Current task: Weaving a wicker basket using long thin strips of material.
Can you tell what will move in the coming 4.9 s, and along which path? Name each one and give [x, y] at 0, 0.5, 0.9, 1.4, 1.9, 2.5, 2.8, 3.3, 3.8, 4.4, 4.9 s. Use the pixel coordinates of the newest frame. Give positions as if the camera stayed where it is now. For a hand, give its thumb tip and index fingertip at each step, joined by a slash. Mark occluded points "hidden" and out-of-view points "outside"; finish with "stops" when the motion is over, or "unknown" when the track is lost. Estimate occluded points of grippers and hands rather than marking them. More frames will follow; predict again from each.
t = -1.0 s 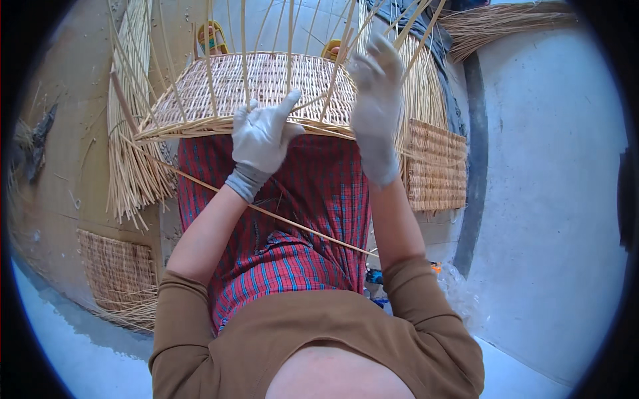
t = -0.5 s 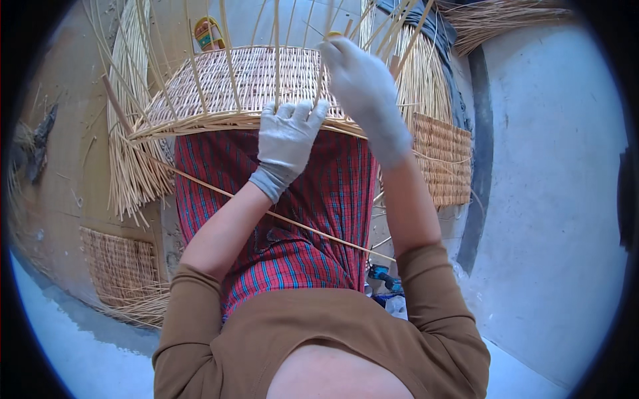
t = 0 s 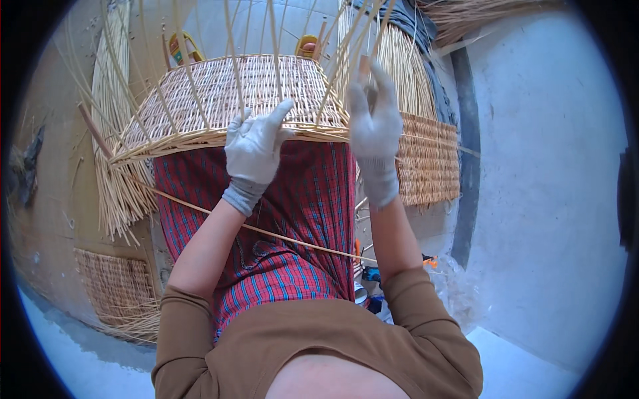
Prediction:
partly woven wicker basket: [240, 100] [245, 101] [236, 100] [246, 101] [245, 97] [247, 101] [252, 104] [245, 108] [254, 108] [259, 110] [266, 110]
thin wicker weaving strip: [369, 58] [405, 77] [399, 69] [402, 141] [415, 142] [425, 159] [423, 158] [415, 144] [410, 153] [414, 160] [406, 171]
left hand: [285, 133]/[290, 105] [306, 135]/[319, 112] [305, 130]/[313, 105] [307, 144]/[314, 119] [310, 136]/[309, 117] [310, 146]/[319, 121] [320, 144]/[323, 129] [323, 144]/[319, 127] [341, 122]/[339, 119] [347, 119]/[346, 111] [342, 122]/[345, 119]
right hand: [336, 87]/[353, 61] [339, 83]/[335, 69] [316, 86]/[321, 67] [358, 151]/[355, 142] [346, 131]/[338, 127] [355, 72]/[390, 41] [331, 135]/[356, 92] [326, 153]/[344, 133] [329, 145]/[342, 135] [334, 151]/[342, 126] [329, 152]/[338, 129]

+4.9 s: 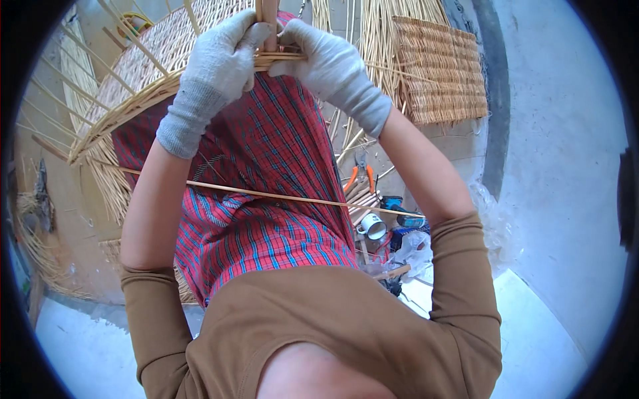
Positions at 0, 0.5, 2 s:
partly woven wicker basket: [165, 55] [161, 57] [146, 52]
thin wicker weaving strip: [389, 72] [393, 45] [168, 154]
left hand: [262, 26]/[273, 22] [269, 63]/[269, 40] [115, 122]/[111, 108]
right hand: [269, 68]/[276, 38] [292, 62]/[289, 55] [195, 61]/[207, 26]

